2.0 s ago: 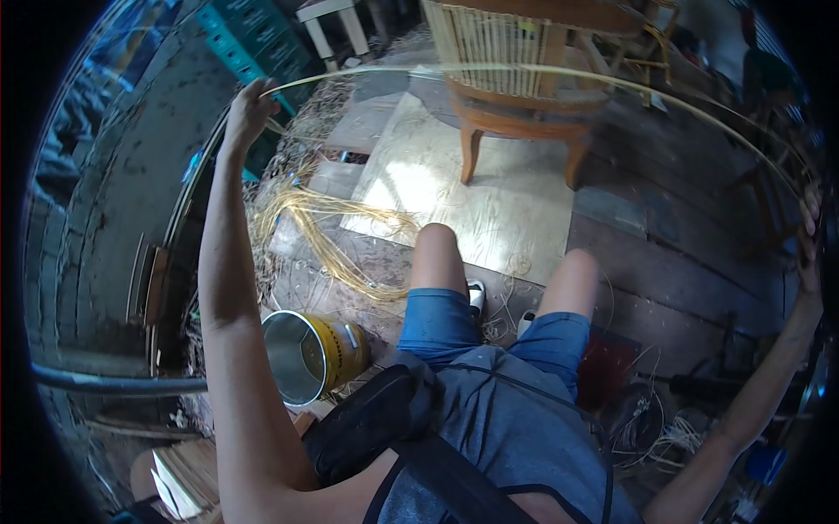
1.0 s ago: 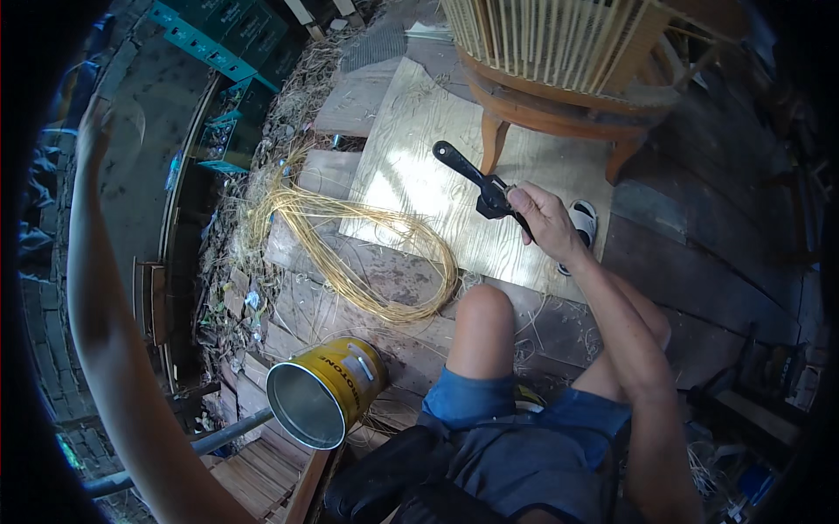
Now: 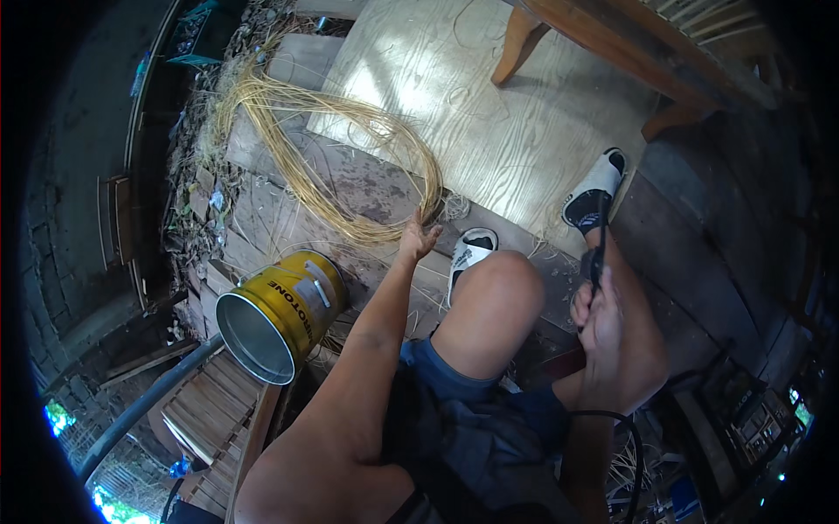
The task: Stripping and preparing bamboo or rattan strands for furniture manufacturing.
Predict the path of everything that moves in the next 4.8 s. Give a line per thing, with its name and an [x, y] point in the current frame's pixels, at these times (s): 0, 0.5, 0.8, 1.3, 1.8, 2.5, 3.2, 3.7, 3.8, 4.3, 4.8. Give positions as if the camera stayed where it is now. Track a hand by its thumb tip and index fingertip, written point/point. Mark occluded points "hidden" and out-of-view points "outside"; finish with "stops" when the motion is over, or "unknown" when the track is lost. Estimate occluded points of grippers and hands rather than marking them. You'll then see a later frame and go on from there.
black spokeshave: [594, 262] [600, 272] [631, 328] [567, 458] hidden [693, 458] [701, 465] [727, 523] hidden [648, 486] hidden
long rattan strand: hidden [391, 170] [407, 291] [522, 440] [729, 444] [631, 457] [613, 473] hidden hidden [737, 473] [694, 463]
left hand: [437, 226]/[415, 204] [392, 190]/[393, 193] [481, 320]/[485, 302] [528, 452]/[537, 440] [473, 398]/[490, 387] [575, 443]/[575, 438] [555, 463]/[570, 440] [809, 244]/[762, 149] [326, 404]/[359, 272] [598, 501]/[606, 487] [355, 153]/[395, 113]
right hand: [607, 269]/[591, 274] [613, 278]/[595, 279] [648, 334]/[617, 327] [605, 471]/[574, 458] unknown

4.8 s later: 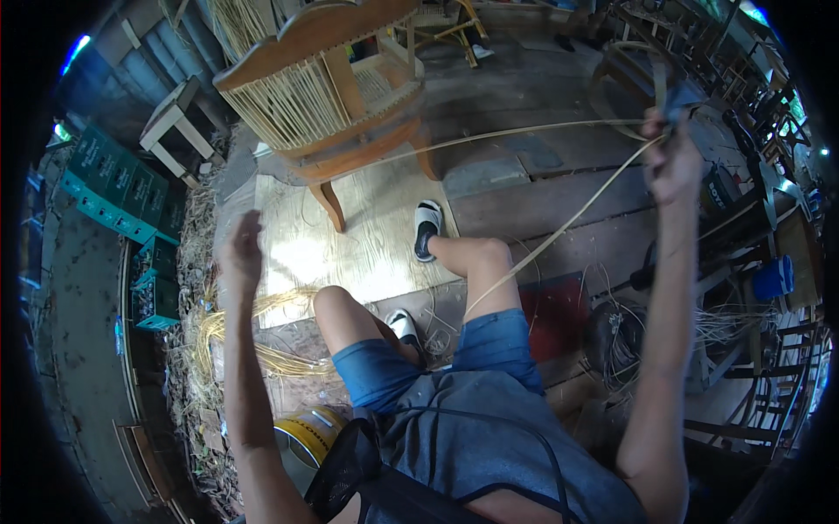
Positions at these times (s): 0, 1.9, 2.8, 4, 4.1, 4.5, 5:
black spokeshave: [676, 105] [538, 287] [456, 306] [479, 256] [466, 263] [507, 220] [475, 270]
long rattan strand: [577, 214] [517, 197] [507, 261] [466, 304] [459, 306] [464, 297] [503, 269]
left hand: [253, 227]/[256, 213] [468, 293]/[475, 287] [462, 325]/[453, 332] [410, 374]/[409, 382] [397, 383]/[395, 392] [349, 417]/[348, 426] [470, 297]/[465, 309]
right hand: [683, 113]/[658, 111] [554, 279]/[551, 283] [472, 311]/[472, 326] [491, 265]/[486, 285] [490, 260]/[485, 280] [522, 226]/[510, 244] [493, 274]/[486, 290]

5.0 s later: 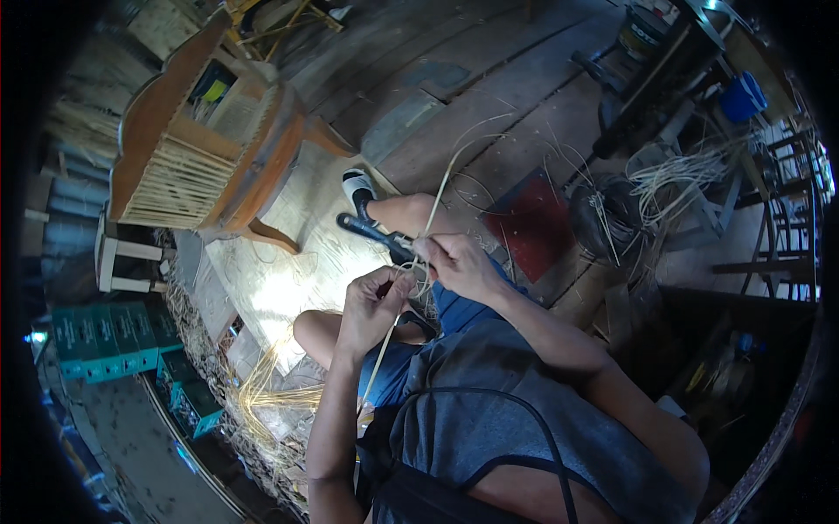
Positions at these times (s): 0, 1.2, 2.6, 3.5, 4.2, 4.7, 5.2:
black spokeshave: [400, 246] [420, 231] [409, 245] [431, 174] [427, 169] [491, 146] [476, 212]
long rattan strand: [429, 229] [454, 206] [454, 205] [452, 194] [428, 226] [389, 119] [464, 228]
left hand: [408, 276]/[412, 290] [430, 257]/[422, 270] [425, 263]/[419, 280] [364, 280]/[350, 259] [392, 326]/[392, 337] [146, 348]/[139, 314] [468, 214]/[473, 203]
right hand: [419, 242]/[425, 258] [439, 229]/[446, 254] [429, 239]/[437, 254] [456, 171]/[460, 190] [451, 164]/[458, 195] [504, 137]/[513, 156] [498, 200]/[496, 208]

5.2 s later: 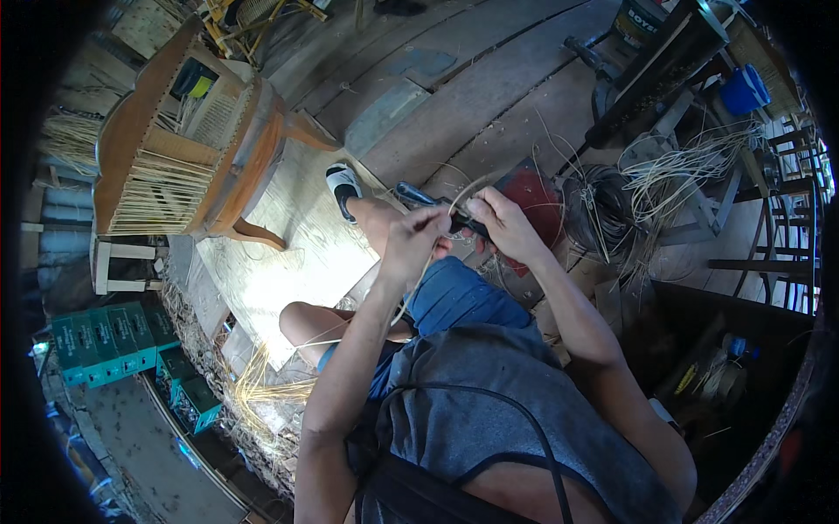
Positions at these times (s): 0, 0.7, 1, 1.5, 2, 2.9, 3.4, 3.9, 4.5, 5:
black spokeshave: [452, 216] [405, 257] [402, 260] [397, 208] [391, 199] [413, 156] [458, 129] [404, 218] [441, 126] [405, 209]
long rattan strand: [439, 233] [442, 226] [426, 247] [394, 274] [406, 228] [401, 245] [421, 242] [424, 242] [418, 245] [415, 240]
left hand: [442, 220]/[448, 207] [418, 279]/[414, 289] [399, 311]/[397, 316] [356, 392]/[355, 395] [354, 326]/[339, 306] [346, 408]/[350, 415] [337, 405]/[335, 405] [412, 268]/[407, 282] [362, 379]/[360, 378] [399, 267]/[401, 284]
right hand: [475, 203]/[473, 211] [425, 257]/[439, 272] [416, 253]/[431, 277] [418, 195]/[419, 216] [406, 197]/[418, 213] [434, 148]/[432, 167] [476, 129]/[478, 154] [427, 217]/[437, 231] [461, 128]/[457, 145] [422, 208]/[428, 222]

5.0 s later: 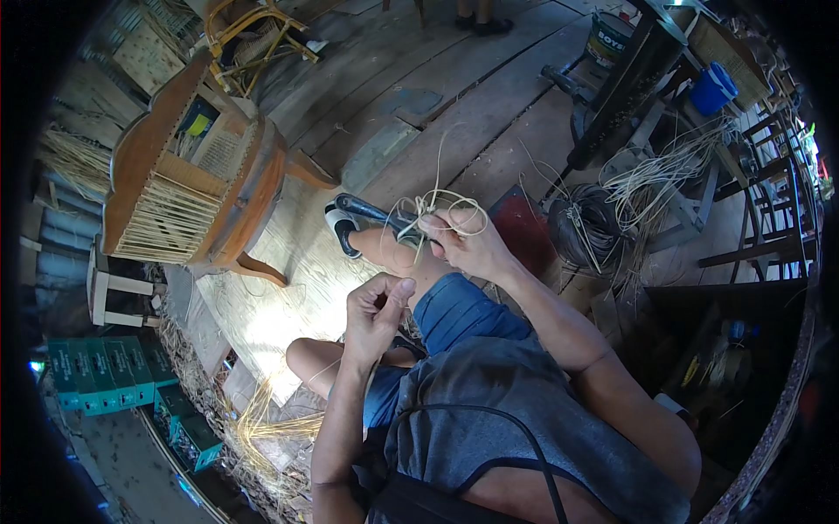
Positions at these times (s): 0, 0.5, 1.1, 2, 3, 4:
black spokeshave: [408, 228] [456, 124] [447, 245] [545, 243] [418, 208] [626, 72]
long rattan strand: [418, 255] [427, 244] [432, 292] [417, 181] [356, 278] [304, 263]
left hand: [405, 280]/[408, 297] [364, 394]/[370, 402] [430, 208]/[439, 215] [387, 200]/[383, 201] [419, 252]/[403, 246] [172, 393]/[170, 393]
right hand: [423, 225]/[428, 239] [480, 116]/[480, 136] [469, 240]/[462, 258] [557, 239]/[546, 253] [430, 190]/[429, 216] [619, 63]/[614, 74]

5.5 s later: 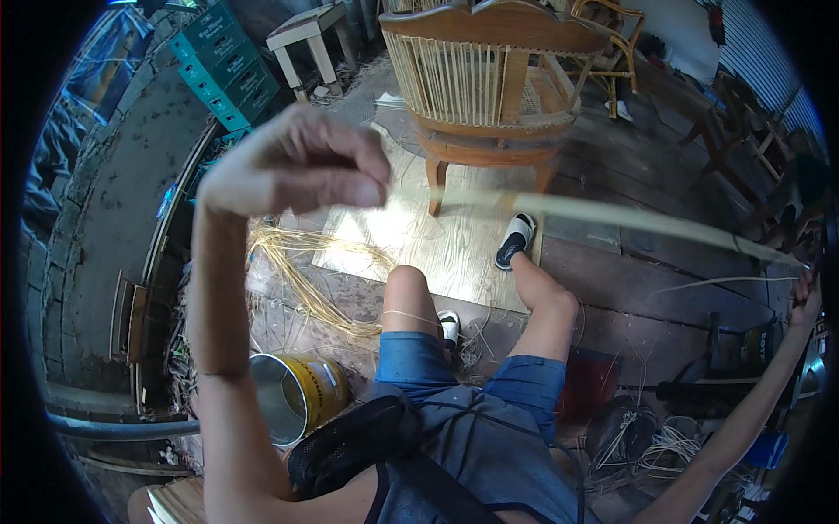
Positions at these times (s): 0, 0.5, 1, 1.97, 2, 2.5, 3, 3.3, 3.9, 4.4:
black spokeshave: [809, 266] [779, 333] [662, 265] [723, 284] [721, 293] [704, 316] [531, 345] [515, 319] [540, 332] [529, 335]
long rattan strand: [603, 214] [562, 210] [557, 270] [587, 289] [589, 290] [639, 211] [548, 331] [550, 312] [558, 338] [562, 332]
left hand: [376, 179]/[382, 181] [328, 148]/[326, 149] [448, 214]/[458, 213] [464, 285]/[465, 285] [458, 286]/[458, 285] [504, 281]/[512, 278] [523, 341]/[528, 345] [516, 337]/[516, 330] [512, 354]/[511, 361] [522, 355]/[515, 359]
right hand: [812, 265]/[805, 264] [759, 302]/[762, 276] [678, 263]/[655, 273] [729, 293]/[721, 279] [730, 302]/[723, 287] [704, 317]/[692, 322] [544, 345]/[539, 346] [529, 328]/[530, 340] [553, 337]/[542, 354] [544, 344]/[538, 355]

